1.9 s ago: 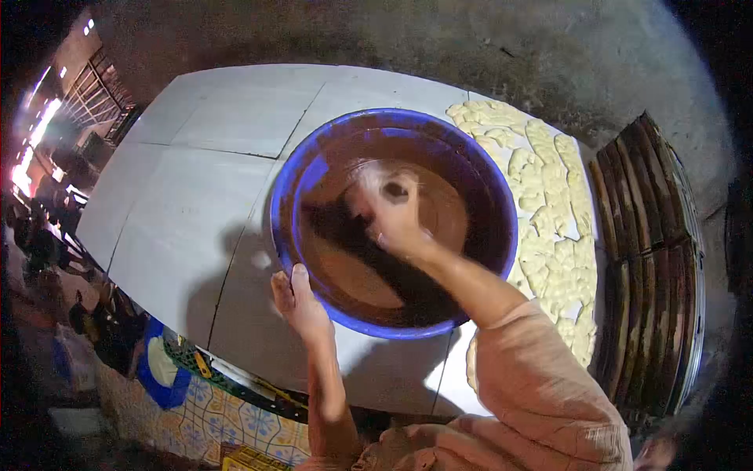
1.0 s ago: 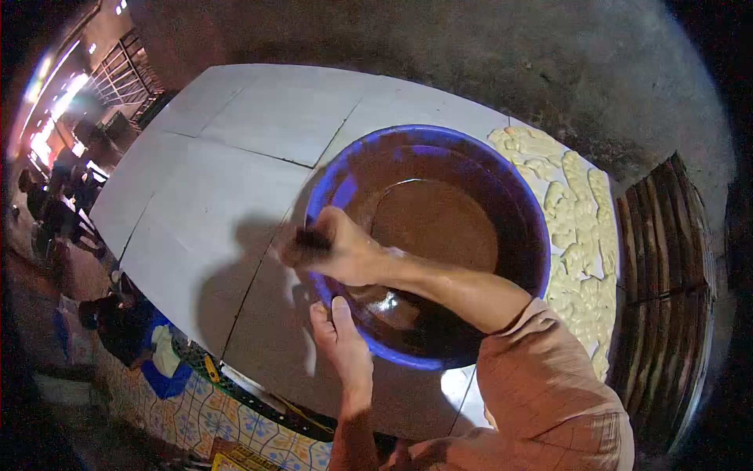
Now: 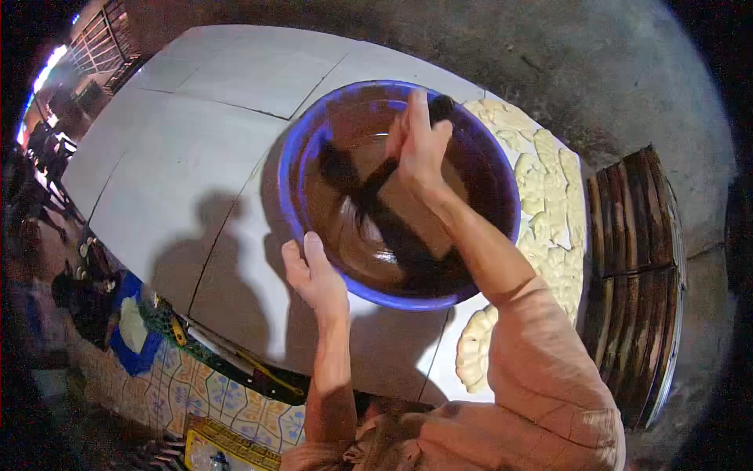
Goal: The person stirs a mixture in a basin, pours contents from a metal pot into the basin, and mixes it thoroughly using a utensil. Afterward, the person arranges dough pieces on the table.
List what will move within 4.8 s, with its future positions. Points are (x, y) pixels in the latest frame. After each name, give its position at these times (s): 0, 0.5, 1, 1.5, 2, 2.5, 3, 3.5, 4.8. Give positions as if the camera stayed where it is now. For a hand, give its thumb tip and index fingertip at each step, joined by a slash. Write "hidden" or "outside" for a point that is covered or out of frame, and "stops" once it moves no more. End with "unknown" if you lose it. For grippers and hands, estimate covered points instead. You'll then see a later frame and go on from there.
dark wooden stirring stick: (391, 167) (398, 157) (408, 181) (386, 206) (427, 218) (453, 229) (428, 219) (448, 213) (400, 122)
right hand: (431, 98)/(421, 132) (428, 111)/(415, 144) (420, 154)/(418, 174) (402, 145)/(402, 168) (470, 149)/(454, 169) (481, 165)/(466, 178) (462, 155)/(461, 147) (495, 145)/(472, 153) (411, 86)/(408, 98)

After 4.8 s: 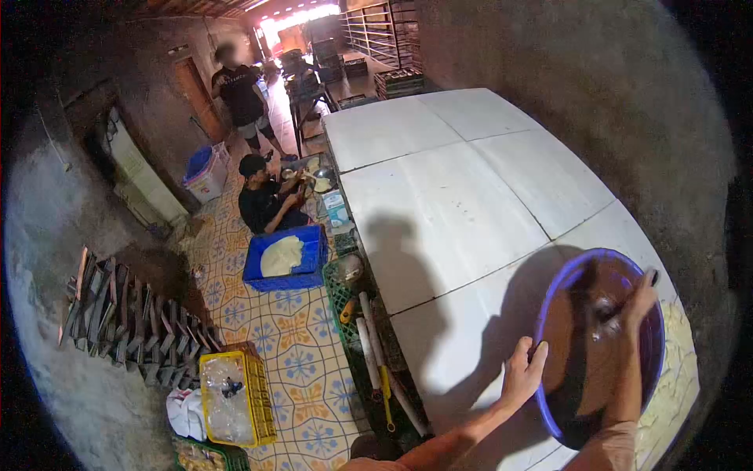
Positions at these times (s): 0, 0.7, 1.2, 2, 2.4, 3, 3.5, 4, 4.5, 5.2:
dark wooden stirring stick: (624, 301) (594, 327) (639, 284) (604, 348) (598, 292) (619, 284) (594, 349) (604, 359) (605, 352) (600, 337)
right hand: (644, 279)/(637, 286) (632, 313)/(620, 320) (662, 249)/(657, 265) (613, 328)/(603, 342) (583, 264)/(590, 258) (630, 242)/(624, 250) (649, 303)/(631, 320) (660, 314)/(644, 319) (666, 308)/(647, 325) (646, 307)/(630, 321)

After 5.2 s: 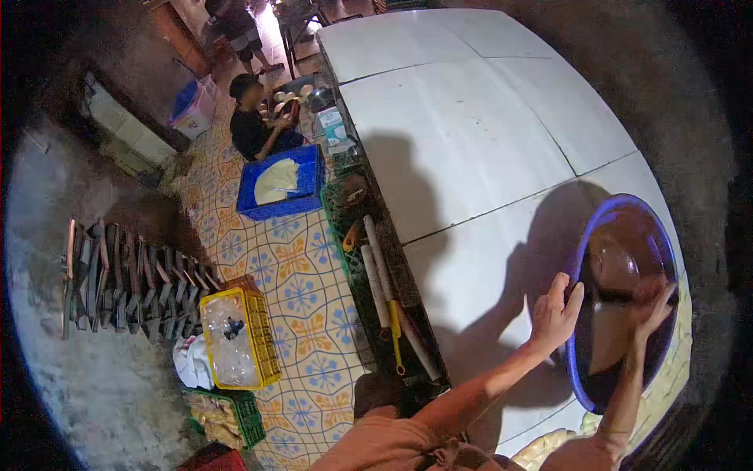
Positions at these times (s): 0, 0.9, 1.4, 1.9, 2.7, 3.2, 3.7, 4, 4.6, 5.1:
dark wooden stirring stick: (626, 296) (637, 291) (636, 332) (639, 337) (639, 336) (620, 349) (639, 321) (626, 346) (620, 345) (625, 334)
right hand: (674, 277)/(657, 287) (687, 269)/(669, 278) (696, 307)/(675, 318) (700, 335)/(688, 322) (695, 324)/(683, 324) (689, 343)/(666, 351) (682, 303)/(667, 311) (669, 326)/(653, 333) (672, 350)/(650, 349) (674, 332)/(660, 333)

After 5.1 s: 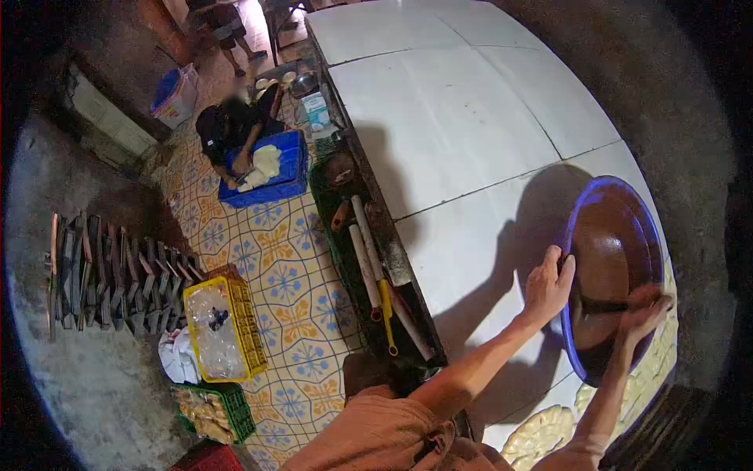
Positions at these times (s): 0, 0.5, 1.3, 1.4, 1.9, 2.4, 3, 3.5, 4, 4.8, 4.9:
dark wooden stirring stick: (616, 306) (632, 306) (634, 305) (629, 313) (611, 333) (632, 300) (605, 328) (599, 325) (594, 329) (626, 245) (627, 297)
left hand: (570, 259)/(560, 257) (569, 258)/(557, 254) (572, 256)/(558, 262) (571, 254)/(557, 262) (570, 256)/(559, 263) (570, 258)/(561, 268) (573, 239)/(561, 246) (564, 255)/(554, 260) stops
right hand: (664, 303)/(650, 306) (676, 296)/(657, 304) (678, 302)/(661, 302) (675, 309)/(657, 306) (672, 343)/(648, 343) (655, 285)/(659, 282) (638, 317)/(627, 313) (645, 316)/(626, 321) (623, 326)/(612, 323) (667, 226)/(655, 230) (665, 280)/(659, 283)

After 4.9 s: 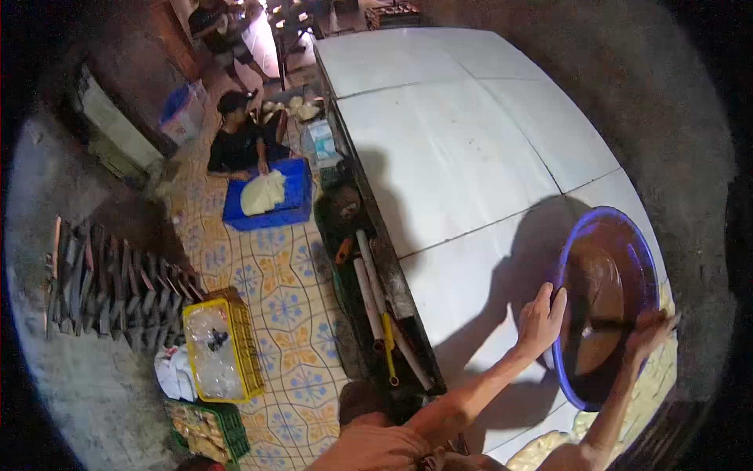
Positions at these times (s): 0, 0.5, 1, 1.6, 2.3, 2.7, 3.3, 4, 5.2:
dark wooden stirring stick: (624, 326) (617, 334) (612, 344) (602, 346) (641, 278) (636, 267) (633, 286) (620, 277) (629, 282)
right hand: (661, 307)/(655, 310) (650, 320)/(640, 317) (611, 333)/(609, 336) (600, 341)/(599, 331) (662, 255)/(645, 269) (658, 238)/(640, 252) (666, 262)/(643, 269) (661, 249)/(635, 266) (664, 256)/(640, 275)

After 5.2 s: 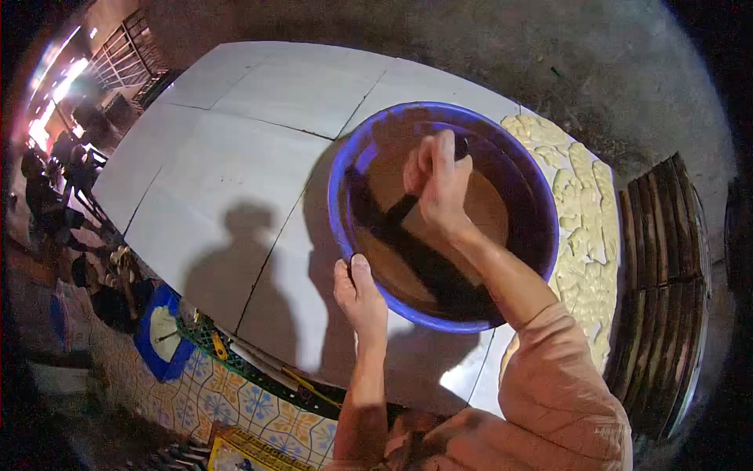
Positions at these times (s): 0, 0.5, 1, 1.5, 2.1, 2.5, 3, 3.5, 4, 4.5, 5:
dark wooden stirring stick: (416, 194) (417, 200) (434, 183) (425, 217) (447, 188) (440, 197) (448, 171) (431, 215) (447, 183) (476, 164) (425, 170)
left hand: (356, 257)/(363, 272) (356, 256)/(364, 269) (355, 256)/(363, 268) (354, 254)/(364, 265) (355, 258)/(364, 267) (358, 258)/(356, 257) (355, 257)/(362, 269) stops
right hand: (442, 124)/(431, 169) (423, 144)/(426, 178) (476, 110)/(459, 141) (419, 196)/(422, 207) (502, 113)/(476, 153) (489, 123)/(467, 160) (472, 109)/(464, 141) (433, 178)/(427, 206) (482, 112)/(470, 142) (539, 114)/(514, 135) (458, 103)/(443, 132)

